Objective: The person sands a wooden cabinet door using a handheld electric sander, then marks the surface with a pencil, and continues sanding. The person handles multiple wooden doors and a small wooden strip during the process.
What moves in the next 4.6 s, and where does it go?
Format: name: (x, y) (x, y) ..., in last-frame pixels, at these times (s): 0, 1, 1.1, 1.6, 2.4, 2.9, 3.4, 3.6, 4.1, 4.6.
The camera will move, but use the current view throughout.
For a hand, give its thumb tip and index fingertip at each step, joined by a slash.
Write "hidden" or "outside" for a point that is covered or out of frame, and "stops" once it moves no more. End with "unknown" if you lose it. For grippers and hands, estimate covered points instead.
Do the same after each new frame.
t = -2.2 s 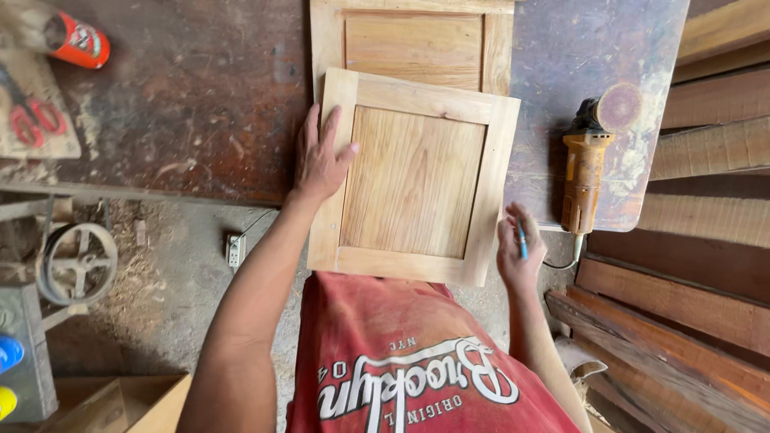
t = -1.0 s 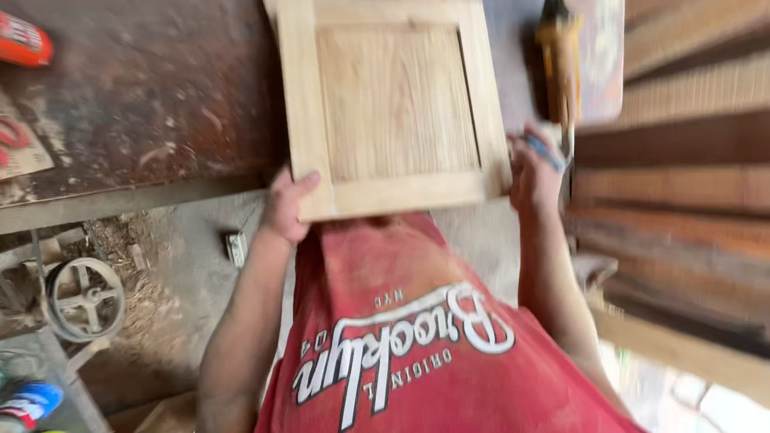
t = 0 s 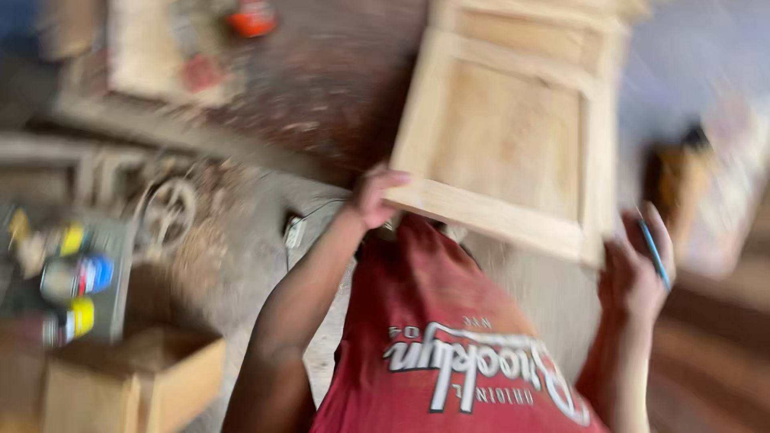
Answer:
light wooden panel cabinet door: (511, 144) (543, 133) (543, 133) (543, 133) (543, 133) (543, 133) (543, 133) (543, 133) (555, 144) (705, 154)
yellow and black electric disc sander: (680, 186) (680, 186) (680, 186) (732, 208) (661, 211) (686, 197) (687, 216) (685, 226) (694, 314) (717, 331)
blue pencil: (652, 250) (324, 96) (234, 72) (232, 49) (254, 37) stops
left hand: (407, 173)/(412, 159) (315, 131)/(325, 127) (234, 106)/(241, 100) (231, 78)/(223, 74) (624, 216)/(616, 212) (635, 246)/(657, 189) (589, 293)/(630, 282) (574, 169)/(584, 139) (538, 50)/(524, 56) (576, 176)/(586, 138)
right hand: (612, 237)/(638, 212) (451, 173)/(452, 171) (495, 192)/(498, 194) (698, 250)/(736, 257) (630, 253)/(642, 215) (639, 223)/(647, 204) (653, 228)/(649, 215) (652, 239)/(646, 228) (664, 319)/(654, 307) (694, 332)/(684, 313)

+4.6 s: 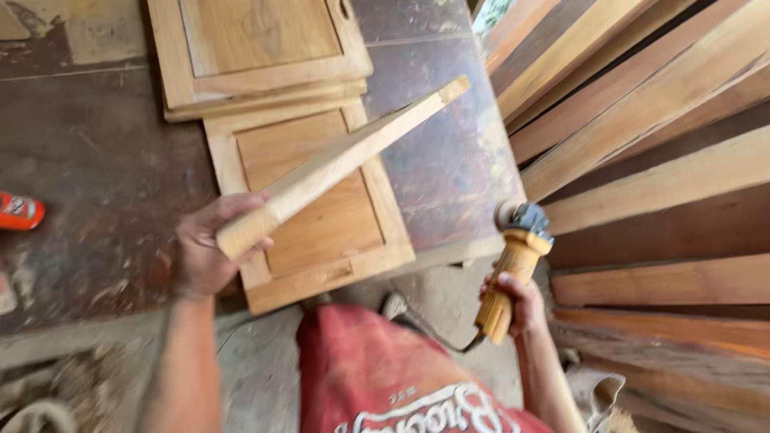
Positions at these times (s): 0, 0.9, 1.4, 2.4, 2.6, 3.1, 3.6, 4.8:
light wooden panel cabinet door: (346, 162) (341, 171) (328, 152) (324, 156) (327, 159) (340, 153) (344, 151) (355, 151)
yellow and black electric disc sander: (514, 265) (501, 290) (344, 292) (319, 289) (334, 283) (358, 266) (424, 239) (519, 177)
left hand: (269, 223)/(255, 190) (288, 224)/(268, 207) (278, 206)/(278, 178) (274, 203)/(269, 182) (275, 203)/(272, 181) (280, 204)/(275, 181) (282, 206)/(274, 186) (284, 217)/(276, 198)
right hand: (503, 274)/(497, 259) (493, 329)/(482, 286) (371, 348)/(367, 316) (345, 336)/(347, 304) (349, 327)/(352, 298) (367, 309)/(373, 281) (416, 279)/(414, 248) (500, 217)/(494, 196)

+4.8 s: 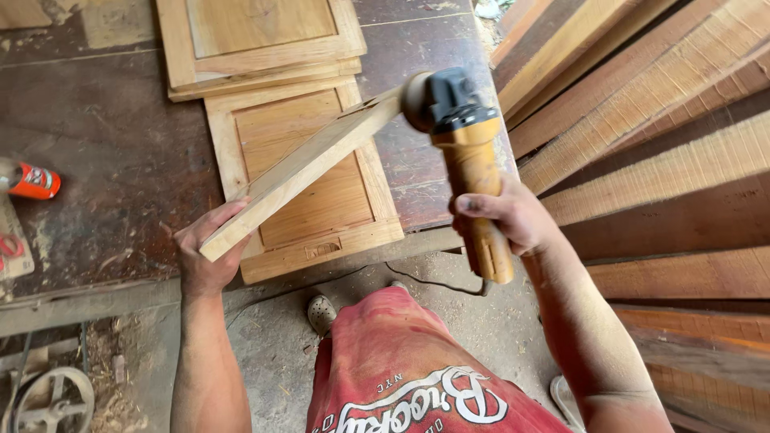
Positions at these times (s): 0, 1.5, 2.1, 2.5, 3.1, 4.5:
light wooden panel cabinet door: (319, 154) (319, 160) (314, 164) (315, 162) (298, 212) (265, 214)
yellow and black electric disc sander: (468, 162) (467, 175) (456, 195) (416, 214) (479, 311) (382, 252)
left hand: (252, 222)/(242, 203) (257, 224)/(243, 205) (255, 226)/(243, 209) (258, 223)/(248, 206) (257, 292)/(287, 281) (397, 349)/(393, 299)
right hand: (460, 207)/(457, 188) (456, 224)/(453, 204) (446, 245)/(438, 217) (423, 263)/(413, 229) (499, 332)/(492, 301) (409, 282)/(393, 246)

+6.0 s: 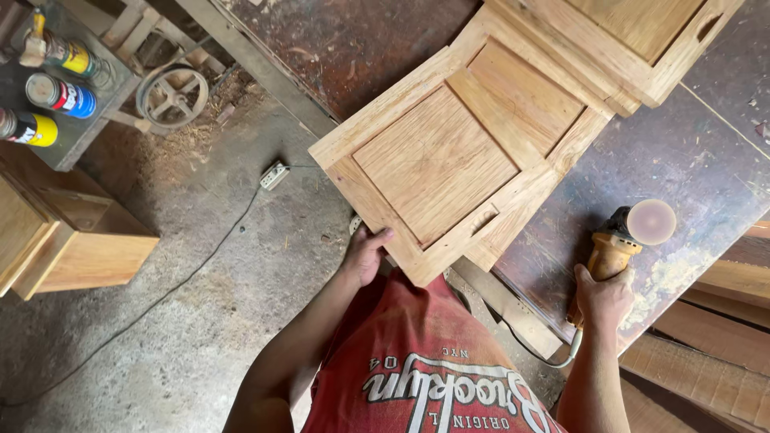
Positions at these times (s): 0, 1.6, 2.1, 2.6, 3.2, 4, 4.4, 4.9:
light wooden panel cabinet door: (433, 164) (489, 38) (489, 38) (471, 98) (547, 122) (539, 192) (501, 144) (497, 133)
yellow and black electric disc sander: (611, 256) (627, 251) stops
blue pencil: hidden hidden (416, 147) (487, 256) (563, 368) (574, 284) (533, 204) (516, 185)
right hand: (579, 265)/(624, 265) (432, 258)/(440, 254) (402, 159)/(395, 158) (493, 295)/(481, 281) (550, 377)/(549, 354) (545, 255)/(544, 240) (529, 210)/(521, 202) (523, 216)/(512, 206)

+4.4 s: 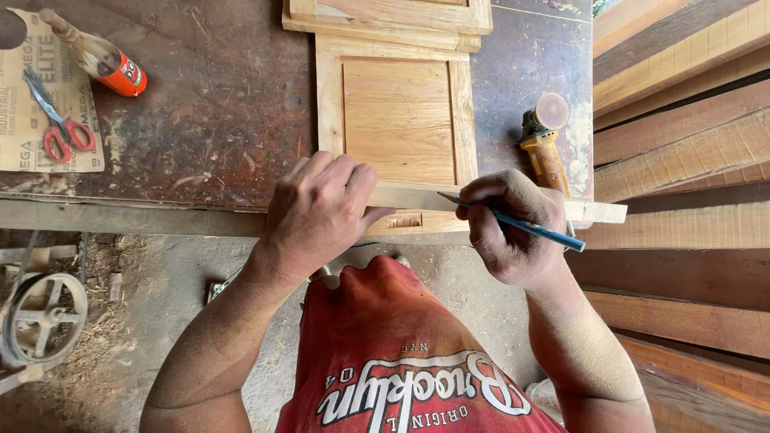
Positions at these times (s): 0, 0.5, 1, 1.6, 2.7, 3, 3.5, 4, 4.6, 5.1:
light wooden panel cabinet door: (451, 201) (440, 194) (441, 194) (441, 193) (442, 198) (447, 197) (449, 198) (450, 197) (452, 198) (464, 169)
blue pencil: (515, 223) (509, 231) (513, 225) (527, 228) (529, 226) (532, 226) (543, 231) (537, 233) (536, 230) (625, 274)
left hand: (394, 219)/(359, 191) (395, 221)/(361, 193) (394, 220)/(362, 192) (394, 220)/(364, 192) (394, 221)/(364, 193) (396, 220)/(365, 192) (392, 222)/(361, 192) (388, 221)/(359, 190) (388, 221)/(358, 190) (373, 174)/(345, 128)
right hand: (481, 203)/(470, 201) (480, 209)/(466, 209) (485, 206)/(470, 207) (497, 210)/(481, 211) (502, 208)/(485, 208) (502, 208)/(486, 211) (512, 210)/(494, 211) (512, 215)/(494, 215) (514, 211)/(497, 213) (602, 258)/(589, 250)

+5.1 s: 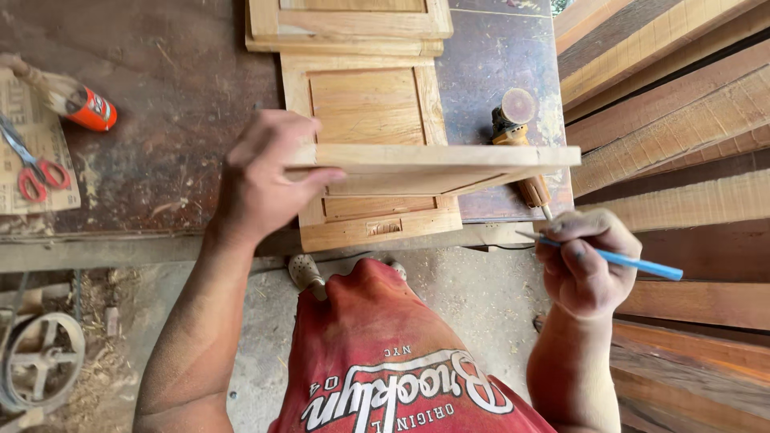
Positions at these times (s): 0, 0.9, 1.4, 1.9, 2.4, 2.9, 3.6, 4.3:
light wooden panel cabinet door: (427, 166) (359, 160) (362, 155) stops
yellow and black electric disc sander: (519, 142) (519, 142) (519, 142) (519, 142) (519, 142) (498, 138) (467, 146) (433, 187)
blue pencil: (602, 255) (515, 306) (373, 250) (0, 229) (12, 192) stops
left hand: (343, 180)/(309, 137) (274, 124)/(282, 138) (353, 253)/(351, 233) (47, 254)/(54, 256) (92, 279)/(42, 269) (307, 336)/(305, 335) (469, 267)/(449, 242) (418, 302)/(429, 262)
right hand: (576, 242)/(563, 235) (493, 293)/(488, 290) (368, 239)/(362, 217) (397, 264)/(399, 260) (516, 214)/(537, 199) (489, 172)/(516, 147) (462, 207)/(446, 170) (423, 237)/(430, 203)

